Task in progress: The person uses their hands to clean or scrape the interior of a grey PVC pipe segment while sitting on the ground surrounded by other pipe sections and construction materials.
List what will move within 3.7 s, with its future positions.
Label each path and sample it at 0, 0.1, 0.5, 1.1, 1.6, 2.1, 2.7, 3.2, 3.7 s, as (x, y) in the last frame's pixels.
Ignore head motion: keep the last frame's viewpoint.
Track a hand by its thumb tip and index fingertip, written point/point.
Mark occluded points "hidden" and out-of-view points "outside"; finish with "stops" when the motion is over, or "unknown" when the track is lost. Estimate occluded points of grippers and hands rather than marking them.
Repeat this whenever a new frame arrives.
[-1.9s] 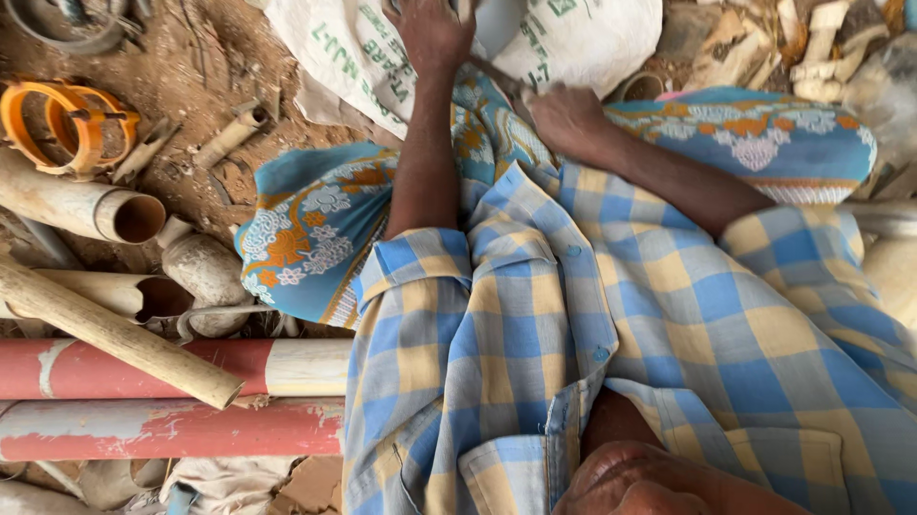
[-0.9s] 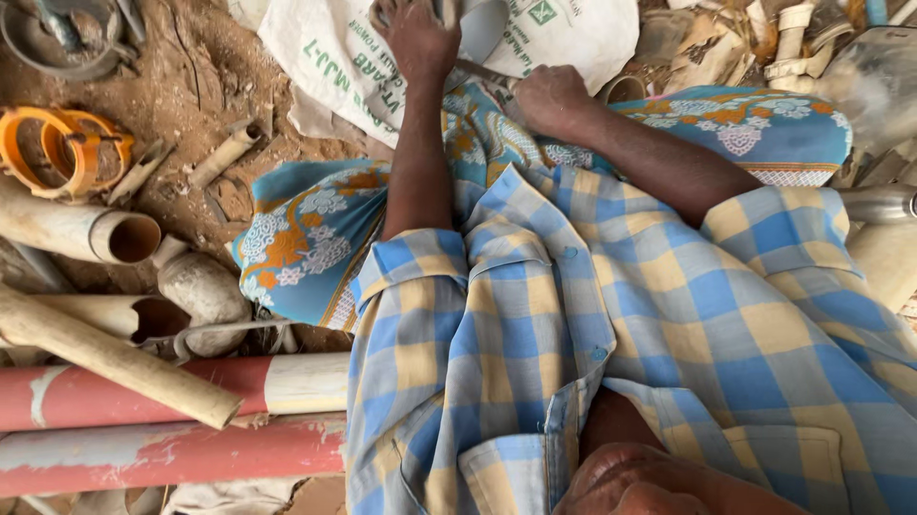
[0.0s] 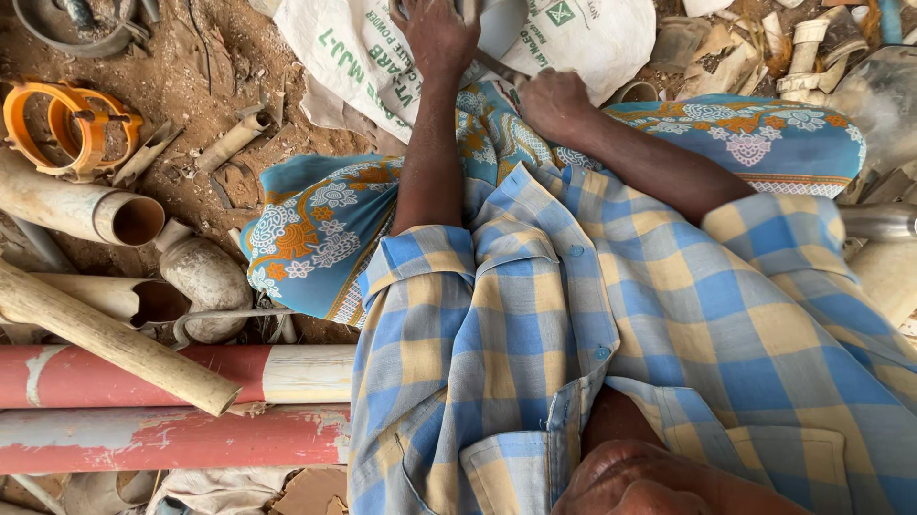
short grey PVC pipe segment: (484, 17) (484, 19) (483, 20) (485, 24) (479, 25) (482, 27) stops
knife with thin dark blade: (506, 73) (505, 75) (507, 82) (519, 113) (504, 95) (529, 63) (520, 68) (525, 70) hidden
left hand: (472, 10)/outside (473, 3)/outside outside (479, 5)/outside outside outside outside stops
right hand: (523, 95)/(533, 87) (523, 93)/(525, 79) (534, 112)/(537, 98) (537, 109)/(544, 102) (526, 116)/(527, 116) (538, 106)/(539, 98) (527, 114)/(536, 110) stops

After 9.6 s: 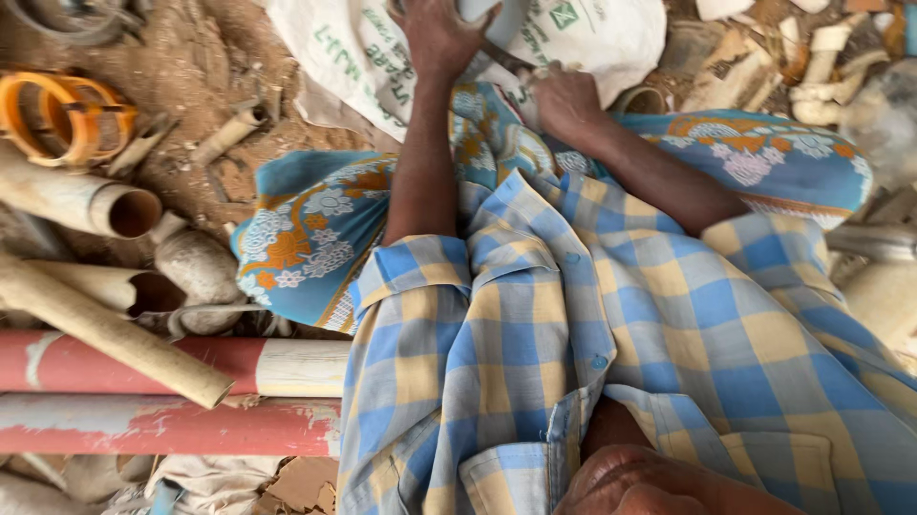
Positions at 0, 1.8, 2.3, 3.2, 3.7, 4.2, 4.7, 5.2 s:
short grey PVC pipe segment: (484, 14) (477, 15) (480, 13) (458, 21) outside (434, 5) (485, 29) (481, 26)
knife with thin dark blade: (516, 64) (526, 66) (514, 84) (557, 67) (568, 37) (548, 97) (563, 74) (548, 91)
left hand: (497, 11)/outside outside outside outside outside outside (474, 26)/(411, 13) (498, 33)/outside
right hand: (543, 91)/(533, 78) (545, 90)/(546, 78) (530, 103)/(536, 101) (551, 114)/(560, 63) (574, 91)/(574, 64) (574, 119)/(559, 83) (593, 98)/(594, 79) (579, 102)/(574, 87)

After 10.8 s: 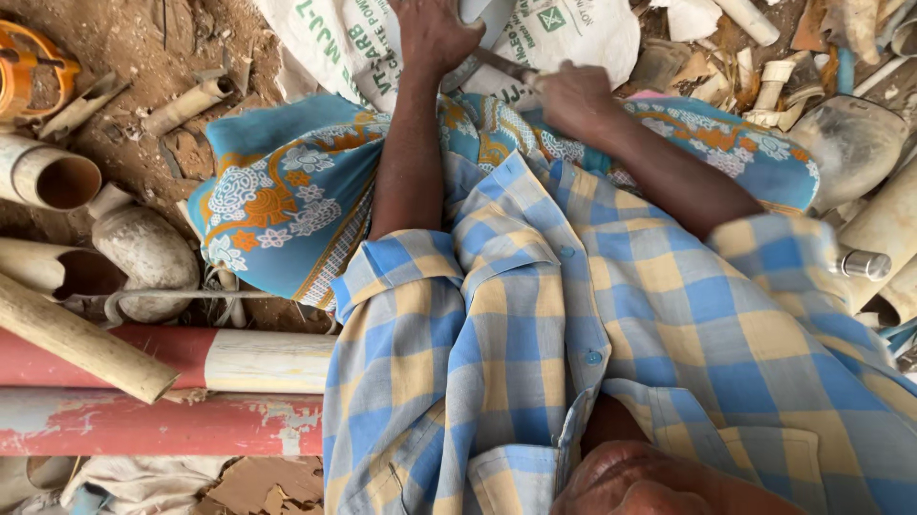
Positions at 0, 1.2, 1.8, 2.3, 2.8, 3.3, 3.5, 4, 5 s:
short grey PVC pipe segment: hidden (469, 19) (469, 16) outside outside outside stops
knife with thin dark blade: (513, 70) (504, 70) (503, 96) (516, 76) (530, 60) (503, 96) (522, 49) (522, 66) (505, 98)
right hand: (545, 96)/(534, 83) (527, 104)/(525, 76) (516, 103)/(521, 105) (533, 86)/(539, 88) (539, 83)/(546, 84) (517, 96)/(524, 93) (532, 83)/(541, 83) (516, 93)/(522, 92) (528, 91)/(533, 94)

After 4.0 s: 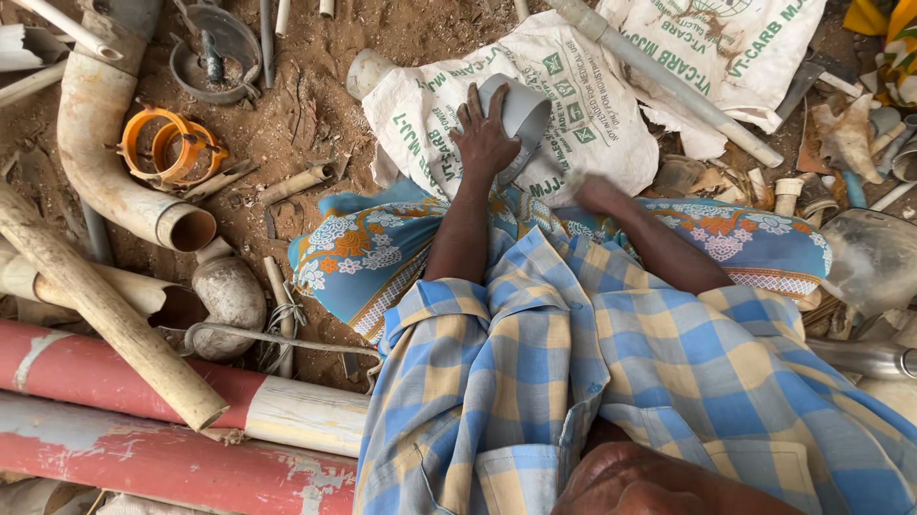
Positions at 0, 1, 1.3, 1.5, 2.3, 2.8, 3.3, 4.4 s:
knife with thin dark blade: (563, 175) (548, 199) (544, 188) (555, 166) (564, 166) (559, 193) (535, 201) (538, 201)
left hand: (515, 144)/(502, 84) (511, 142)/(499, 84) (513, 139)/(498, 83) (514, 137)/(498, 83) (520, 128)/(501, 84) stops
right hand: (557, 195)/(563, 195) (569, 194)/(573, 197) (556, 196)/(560, 189) (561, 184)/(566, 166) (590, 194)/(581, 175) (584, 208)/(580, 189) (565, 210)/(563, 201) (571, 222)/(570, 203)

